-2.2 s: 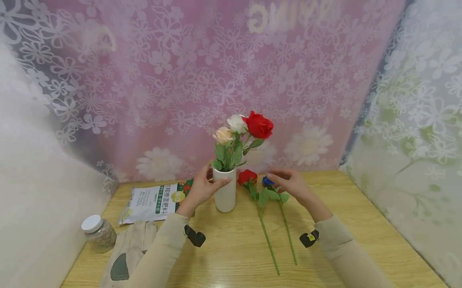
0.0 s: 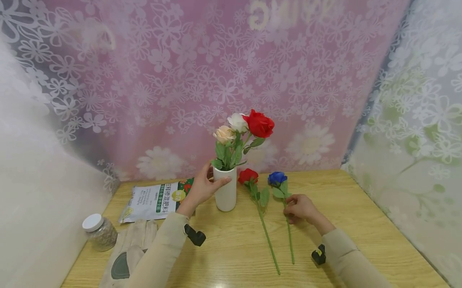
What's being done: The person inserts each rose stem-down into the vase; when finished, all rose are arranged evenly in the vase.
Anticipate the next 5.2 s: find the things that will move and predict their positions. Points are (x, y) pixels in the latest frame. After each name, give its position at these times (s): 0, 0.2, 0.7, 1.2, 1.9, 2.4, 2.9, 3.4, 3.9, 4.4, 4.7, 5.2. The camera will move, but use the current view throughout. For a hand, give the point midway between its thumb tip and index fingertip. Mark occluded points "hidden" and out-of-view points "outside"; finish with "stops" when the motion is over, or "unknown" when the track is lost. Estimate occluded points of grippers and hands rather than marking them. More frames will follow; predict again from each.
blue rose: (277, 179) (280, 177) (287, 162) (301, 148) (320, 133) (330, 124) (330, 121) (331, 121) (324, 121) (295, 121) (284, 122) (281, 126)
right hand: (289, 207) (290, 205) (293, 191) (296, 179) (295, 162) (294, 149) (291, 142) (288, 139) (281, 138) (260, 143) (253, 146) (248, 150)

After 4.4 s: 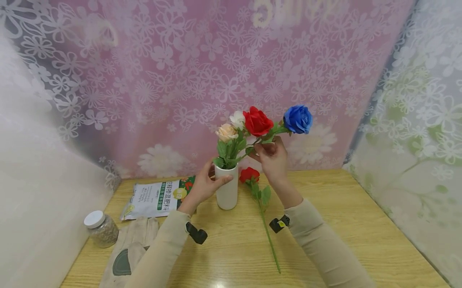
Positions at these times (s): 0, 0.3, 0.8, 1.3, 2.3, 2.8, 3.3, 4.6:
blue rose: (298, 120) (286, 121) (283, 125) (269, 132) (274, 121) (261, 139) (262, 142) (259, 145)
right hand: (262, 142) (255, 145) (250, 149) (243, 156) (251, 147) (241, 161) (246, 156) (261, 186)

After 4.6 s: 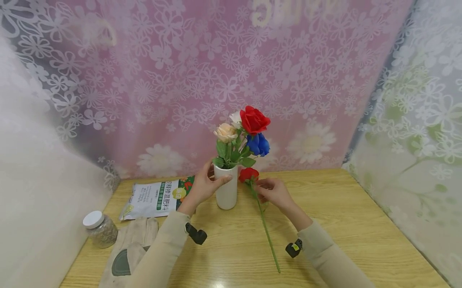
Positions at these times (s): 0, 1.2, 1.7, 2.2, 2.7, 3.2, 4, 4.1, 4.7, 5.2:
red rose: (249, 174) (253, 174) (258, 174) (274, 153) (299, 135) (342, 130) (362, 122) (357, 120) (335, 108) (305, 105)
right hand: (260, 186) (266, 204) (269, 205) (274, 183) (288, 166) (308, 151) (314, 137) (310, 137) (292, 134) (274, 138)

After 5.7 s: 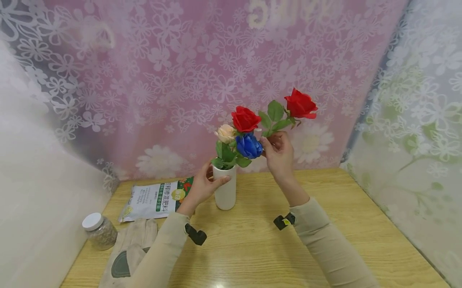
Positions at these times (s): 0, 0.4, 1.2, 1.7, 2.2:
red rose: (300, 105) (292, 113) (257, 126) (253, 127) hidden
right hand: (269, 138) (261, 140) (241, 156) (244, 157) unknown

